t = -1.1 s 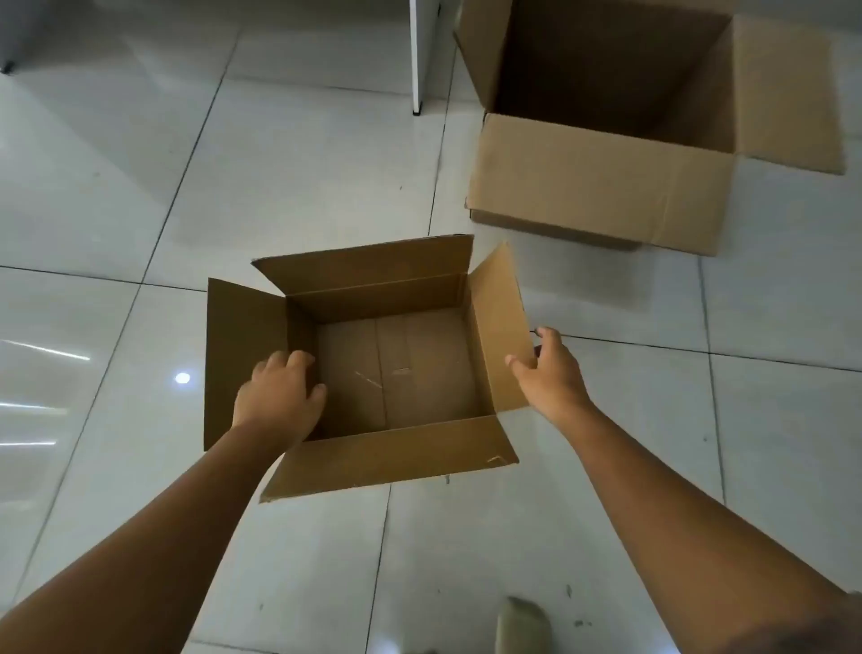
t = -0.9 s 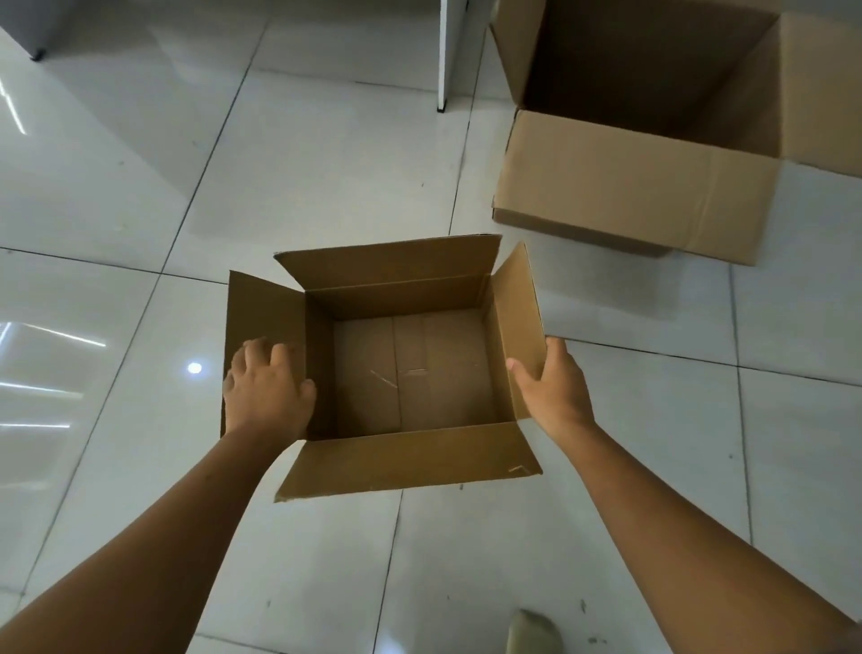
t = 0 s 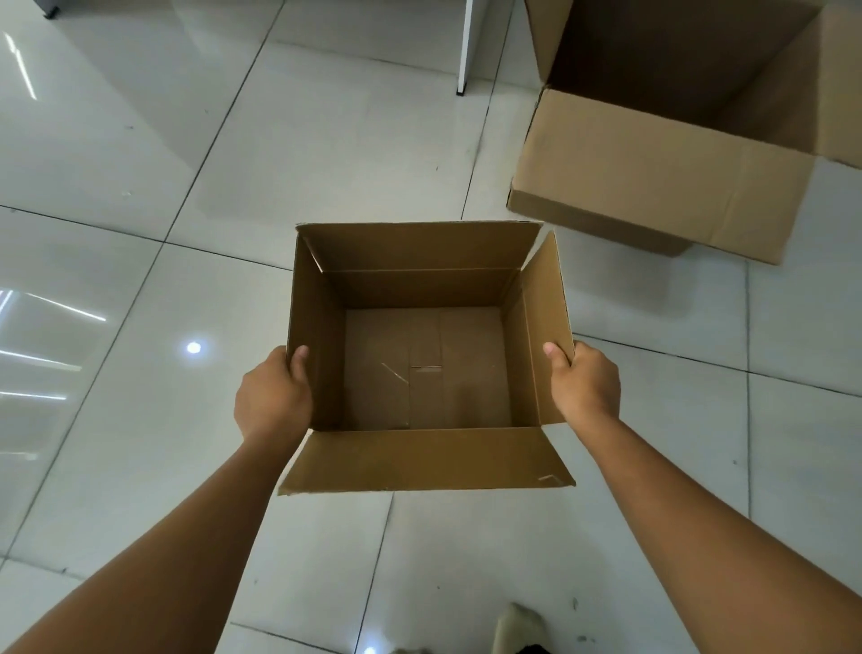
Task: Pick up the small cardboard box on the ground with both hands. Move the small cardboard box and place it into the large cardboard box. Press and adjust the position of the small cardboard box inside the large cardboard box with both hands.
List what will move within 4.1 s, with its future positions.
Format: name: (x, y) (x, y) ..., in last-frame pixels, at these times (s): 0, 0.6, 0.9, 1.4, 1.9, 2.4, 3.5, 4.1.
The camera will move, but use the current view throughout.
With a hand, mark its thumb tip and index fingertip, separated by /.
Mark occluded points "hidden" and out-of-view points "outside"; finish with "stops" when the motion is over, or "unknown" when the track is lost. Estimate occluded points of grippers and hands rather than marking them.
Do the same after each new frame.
small open cardboard box: (426, 355) (649, 318) outside outside outside outside (715, 30) (686, 50)
large open cardboard box: (673, 115) (673, 115) (673, 115) (673, 115) (673, 115) (673, 115) (673, 115) (661, 80)
left hand: (293, 343)/(290, 370) (298, 226)/(291, 339) outside/(408, 3) outside outside outside (650, 61)/(627, 49) (643, 103)/(597, 98)
right hand: (555, 339)/(560, 361) outside outside outside outside outside (788, 116)/(809, 112) (742, 136)/(781, 134)

